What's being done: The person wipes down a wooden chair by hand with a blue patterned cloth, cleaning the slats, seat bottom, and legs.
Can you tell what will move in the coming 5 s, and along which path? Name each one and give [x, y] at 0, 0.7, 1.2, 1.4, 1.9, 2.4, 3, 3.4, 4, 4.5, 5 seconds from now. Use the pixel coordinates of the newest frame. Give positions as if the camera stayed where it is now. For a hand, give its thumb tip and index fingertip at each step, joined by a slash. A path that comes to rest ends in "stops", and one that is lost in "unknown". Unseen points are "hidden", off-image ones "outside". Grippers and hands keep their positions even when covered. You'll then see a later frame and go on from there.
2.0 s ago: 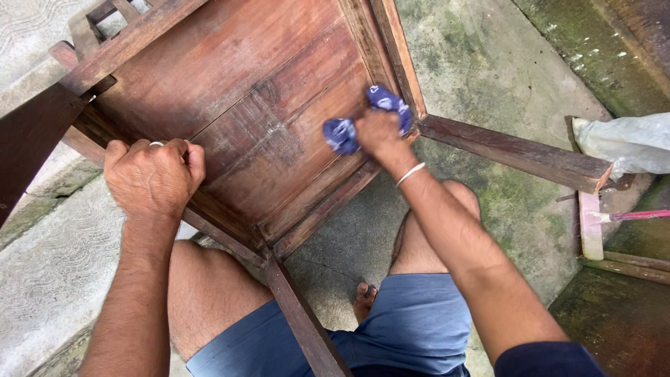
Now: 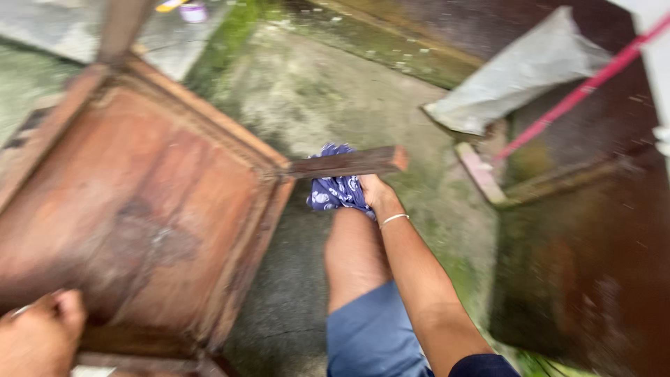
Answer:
blue patterned cloth: [337, 186] [491, 155] [129, 105] [197, 117] [209, 99] [136, 113] [233, 157] [184, 134] [115, 126] [108, 129] [99, 123]
right hand: [378, 162]/[367, 163] [512, 127]/[482, 113] [135, 85]/[149, 73] [208, 129]/[211, 126] [191, 96]/[205, 95] [110, 30]/[140, 32] [216, 152]/[240, 110] [191, 146]/[201, 129] [139, 87]/[132, 89] [129, 76]/[125, 83] [112, 82]/[114, 81]

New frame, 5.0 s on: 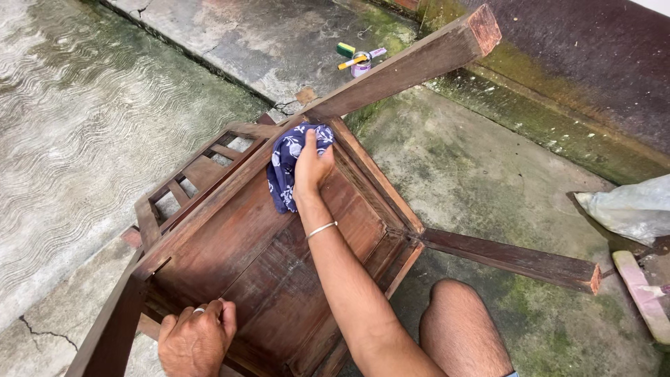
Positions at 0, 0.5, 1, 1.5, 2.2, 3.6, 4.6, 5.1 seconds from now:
blue patterned cloth: [291, 162] [323, 209] [304, 166] [372, 142] [235, 233] [278, 365] [177, 272] [197, 295]
left hand: [222, 300]/[213, 312] [220, 298]/[213, 313] [220, 300]/[213, 316] [221, 300]/[215, 313] [226, 301]/[215, 319] [225, 303]/[212, 326] [211, 322]/[186, 301] [137, 337]/[138, 329]
right hand: [313, 132]/[312, 130] [330, 186]/[330, 180] [304, 140]/[307, 134] [402, 122]/[395, 114] [212, 232]/[220, 243] [293, 372]/[276, 357] [178, 295]/[171, 286] [193, 309]/[184, 301]

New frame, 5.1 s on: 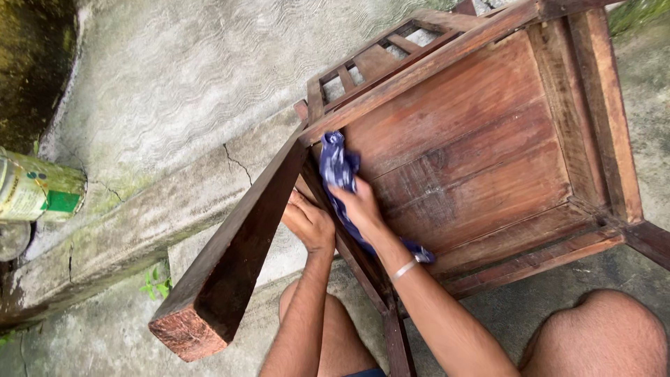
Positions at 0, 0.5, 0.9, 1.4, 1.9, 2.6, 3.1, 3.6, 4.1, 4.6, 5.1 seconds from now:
blue patterned cloth: [340, 178] [327, 151] [331, 182] [406, 273] [340, 167] [343, 187] [384, 169] [336, 181] [410, 321] [402, 354] outside
left hand: [292, 190]/[294, 185] [297, 190]/[300, 187] [297, 189]/[298, 183] [294, 189]/[294, 181] [294, 188]/[297, 183] [295, 189]/[295, 181] [298, 189]/[297, 180] [300, 191]/[292, 176] [310, 190]/[312, 182] [287, 194]/[296, 188] [297, 189]/[302, 185]
right hand: [333, 188]/[328, 178] [316, 167]/[316, 165] [328, 184]/[315, 164] [394, 289]/[392, 292] [337, 180]/[335, 170] [346, 209]/[339, 184] [377, 151]/[383, 140] [333, 178]/[326, 166] [368, 363]/[379, 341] [423, 349]/[401, 348] outside

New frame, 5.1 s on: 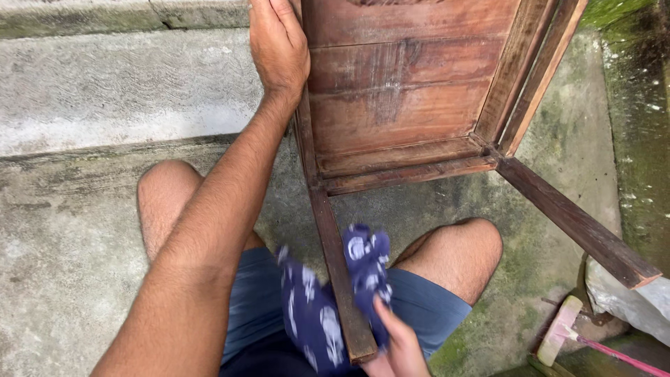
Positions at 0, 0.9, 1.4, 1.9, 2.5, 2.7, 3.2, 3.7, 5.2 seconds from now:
blue patterned cloth: [335, 298] [327, 212] [284, 188] outside hidden [386, 247] [404, 195] [496, 261] outside
left hand: outside [270, 30]/[267, 49] [283, 184]/[281, 183] outside unknown
right hand: [381, 304]/[356, 300] [335, 244]/[340, 204] [289, 201]/[288, 173] [375, 232]/[369, 222] [371, 223]/[364, 217] [386, 239]/[384, 213] [438, 187]/[415, 176] [523, 299]/[535, 239] outside

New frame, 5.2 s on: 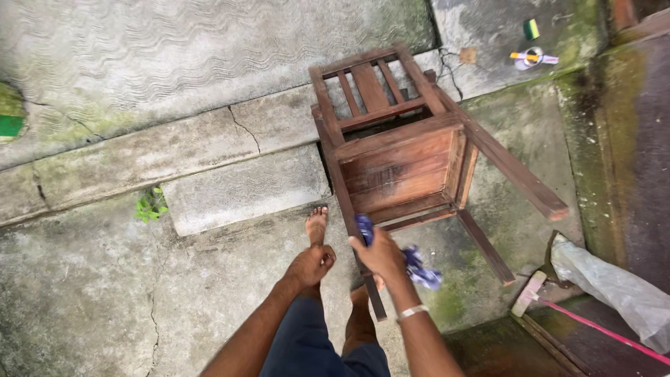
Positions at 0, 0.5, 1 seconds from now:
blue patterned cloth: [403, 257] [335, 191] [301, 171]
left hand: [331, 261]/[332, 259] [332, 216]/[328, 167] [300, 171]/[298, 172]
right hand: [356, 239]/[371, 237] [323, 215]/[323, 214] [327, 164]/[325, 162]

